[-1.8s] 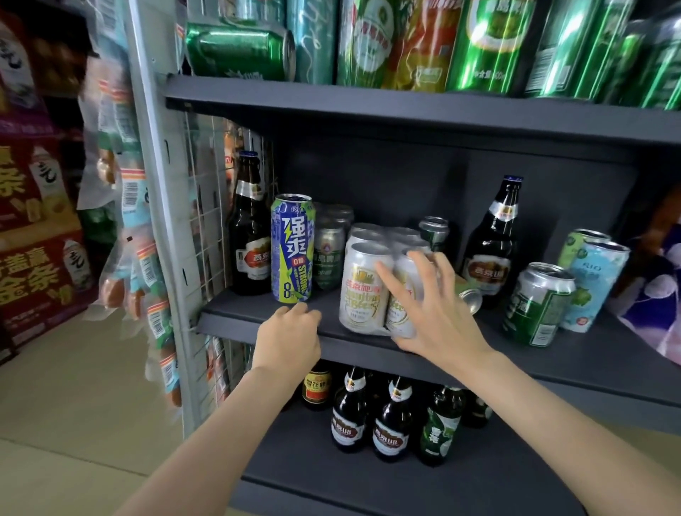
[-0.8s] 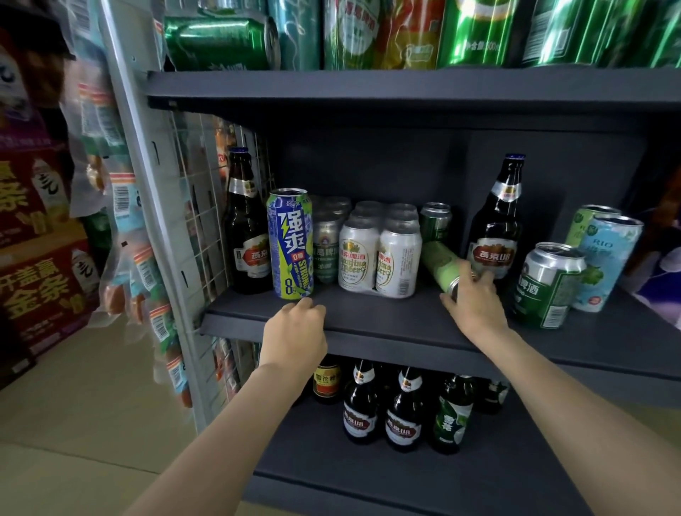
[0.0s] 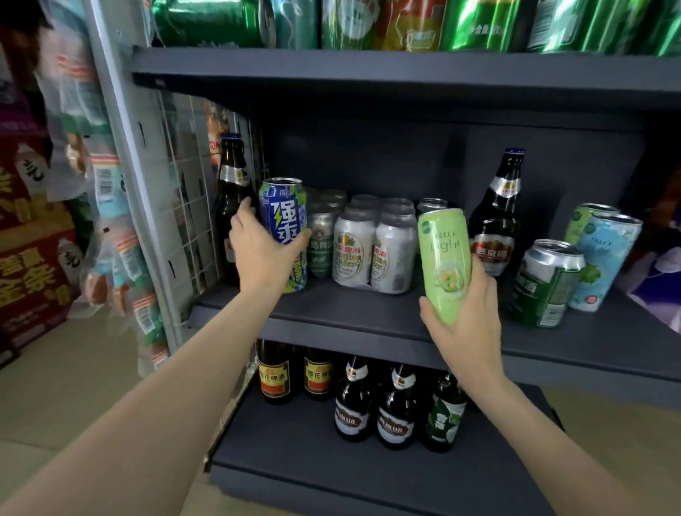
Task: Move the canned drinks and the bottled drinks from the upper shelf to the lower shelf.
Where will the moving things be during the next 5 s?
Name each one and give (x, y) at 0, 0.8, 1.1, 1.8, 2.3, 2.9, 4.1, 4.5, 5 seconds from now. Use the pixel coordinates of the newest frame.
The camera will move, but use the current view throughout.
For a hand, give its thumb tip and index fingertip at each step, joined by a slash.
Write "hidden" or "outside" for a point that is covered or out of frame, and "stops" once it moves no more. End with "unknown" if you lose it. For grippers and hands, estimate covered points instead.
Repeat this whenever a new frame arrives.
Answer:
light green RIO Light can: (445, 264) outside hidden hidden hidden hidden hidden hidden hidden
blue and lime Strong can: (284, 232) outside hidden hidden hidden hidden hidden hidden hidden
left hand: (307, 228)/(247, 197) outside/(218, 17) unknown
right hand: (420, 299)/(467, 252) outside unknown

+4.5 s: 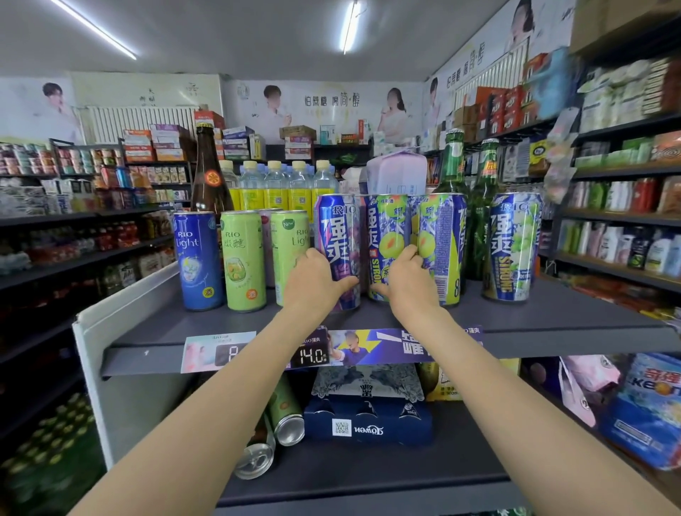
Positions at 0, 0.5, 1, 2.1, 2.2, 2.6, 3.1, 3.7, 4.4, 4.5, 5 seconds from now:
blue and lime Strong can: (441, 247) (438, 247) (411, 256) (383, 247) (383, 247) (383, 247) (383, 247) hidden hidden hidden hidden
green glass beer bottle: (452, 183) (452, 183) (452, 183) (447, 221) (449, 221) (441, 220) (465, 256) outside outside outside outside
left hand: (356, 274)/(317, 259) (354, 272)/(319, 259) (354, 270)/(320, 258) (354, 271)/(320, 258) (355, 271)/(319, 257) (355, 271)/(320, 258) (315, 308)/(318, 283) outside outside outside outside
right hand: (374, 283)/(416, 243) (418, 283)/(458, 251) (397, 297)/(428, 260) (423, 237)/(468, 213) (423, 242)/(473, 214) (419, 241)/(463, 218) (414, 282)/(445, 237) outside outside outside outside

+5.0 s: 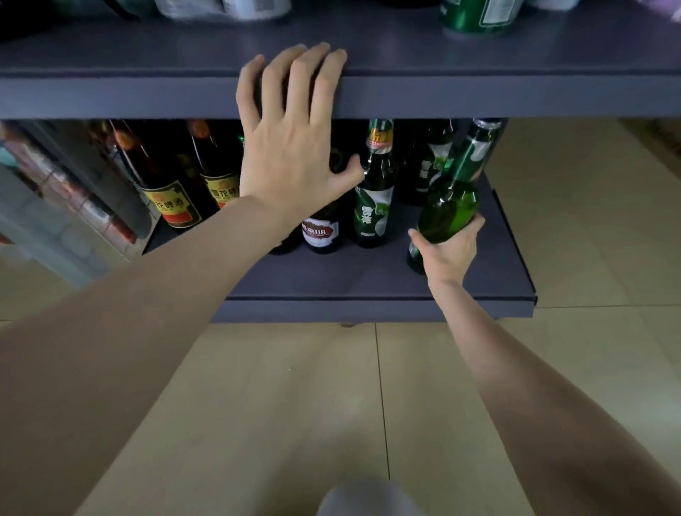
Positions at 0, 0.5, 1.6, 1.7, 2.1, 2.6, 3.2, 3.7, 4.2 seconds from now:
green glass beer bottle: (449, 204) (441, 200) (430, 180) stops
short green and silver Tsingtao can: hidden hidden (458, 166) (458, 166) (445, 165) (472, 193) (498, 240) outside outside
left hand: (354, 144)/(327, 54) (355, 144)/(323, 50) (424, 266)/(404, 245) (424, 260)/(399, 240) (438, 255)/(400, 233) (433, 254)/(401, 237) (329, 218)/(332, 191) (297, 43)/outside (292, 6)/outside
right hand: (411, 229)/(456, 213) (408, 251)/(443, 222) (478, 235)/(496, 198) (473, 226)/(492, 186) (434, 183)/(453, 140) (460, 213)/(483, 189) (476, 289)/(512, 163) (394, 3)/outside outside

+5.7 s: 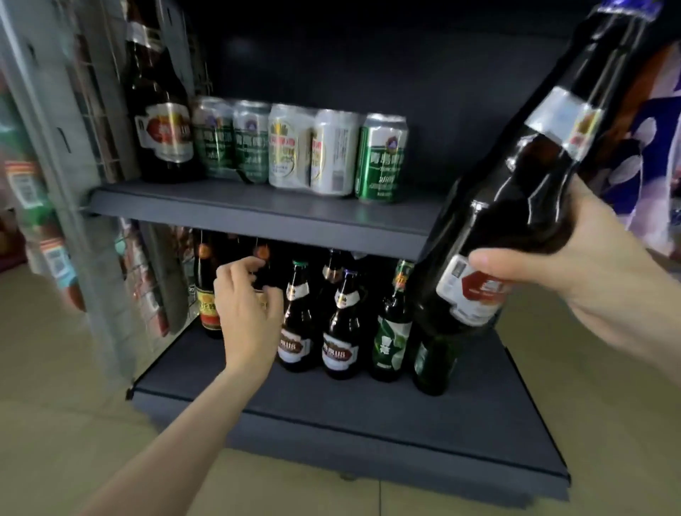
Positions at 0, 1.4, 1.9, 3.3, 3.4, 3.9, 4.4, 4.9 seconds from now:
brown beer bottle with blue cap: (516, 202) (414, 358) (413, 354) (328, 324) stops
brown beer bottle with blue cap: (158, 106) (158, 106) (158, 106) (158, 106) (158, 106) (158, 106) (134, 78) (343, 297)
brown beer bottle with blue cap: (343, 330) (363, 303) (367, 296) (365, 284) stops
left hand: (265, 286)/(264, 265) (366, 338)/(342, 327) (358, 340)/(348, 325) (247, 326)/(261, 303) (213, 289)/(225, 263) (103, 213)/(111, 195) (109, 232)/(111, 198) (187, 295)/(189, 260)
right hand: (488, 280)/(487, 174) (391, 383)/(414, 343) (388, 380)/(412, 339) (322, 348)/(329, 298) (301, 312)/(303, 267) (126, 105)/(186, 73) (97, 109)/(153, 52) (296, 360)/(331, 264)

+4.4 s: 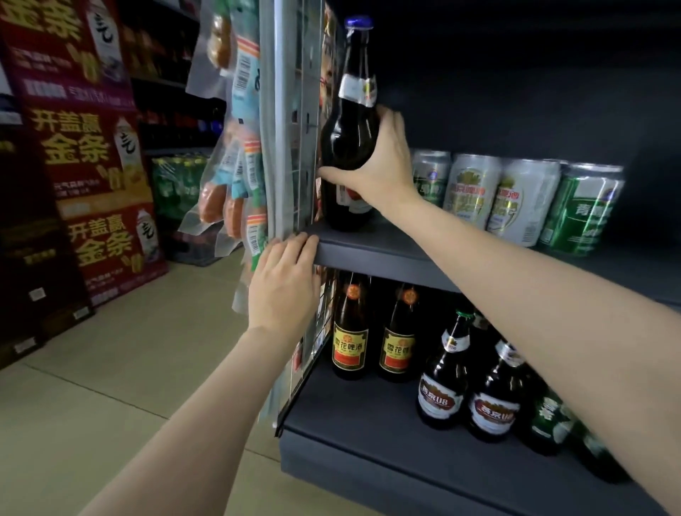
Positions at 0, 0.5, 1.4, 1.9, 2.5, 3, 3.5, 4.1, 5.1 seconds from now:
brown beer bottle with blue cap: (350, 138) (639, 387) (540, 416) (540, 413) (541, 412) (526, 416) (439, 369) (435, 362) hidden
brown beer bottle with green cap: (444, 378) (444, 378) (453, 362) (456, 355) (452, 342) (460, 302) (460, 302) (460, 302) hidden
left hand: (303, 277)/(306, 245) (377, 346)/(377, 310) (461, 408)/(426, 359) (462, 394)/(423, 351) (454, 378)/(418, 341) (411, 401)/(404, 369) (421, 440)/(400, 390) (440, 416)/(410, 378) (546, 358)/(570, 331)
right hand: (320, 167)/(366, 114) (594, 460)/(621, 346) (510, 441)/(548, 395) (509, 440)/(549, 395) (508, 440)/(549, 393) (493, 439)/(534, 395) (414, 387)/(463, 354) (544, 463)/(566, 434) outside

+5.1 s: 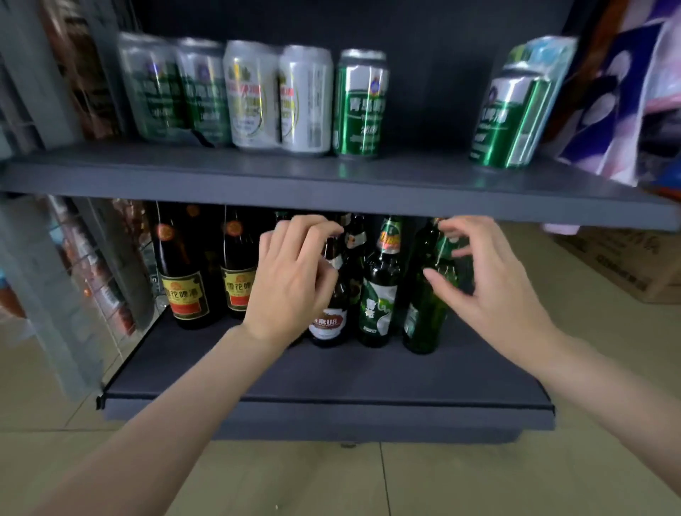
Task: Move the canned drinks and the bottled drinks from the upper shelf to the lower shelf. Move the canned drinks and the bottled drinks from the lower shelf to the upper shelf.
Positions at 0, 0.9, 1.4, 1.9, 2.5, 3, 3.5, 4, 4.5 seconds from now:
light blue RIO can: (551, 80) (561, 73) (573, 88) (563, 91) (604, 0) hidden hidden hidden hidden
light green RIO can: (519, 54) (519, 54) (519, 54) (519, 54) outside hidden hidden hidden hidden
left hand: (316, 258)/(332, 227) (363, 132)/(359, 91) (455, 131)/(449, 102) (552, 158)/(521, 124) (597, 110)/(544, 57) unknown
right hand: (425, 273)/(435, 228) (525, 66)/(577, 26) (530, 105)/(548, 80) (520, 105)/(546, 92) (638, 97)/(648, 37) unknown

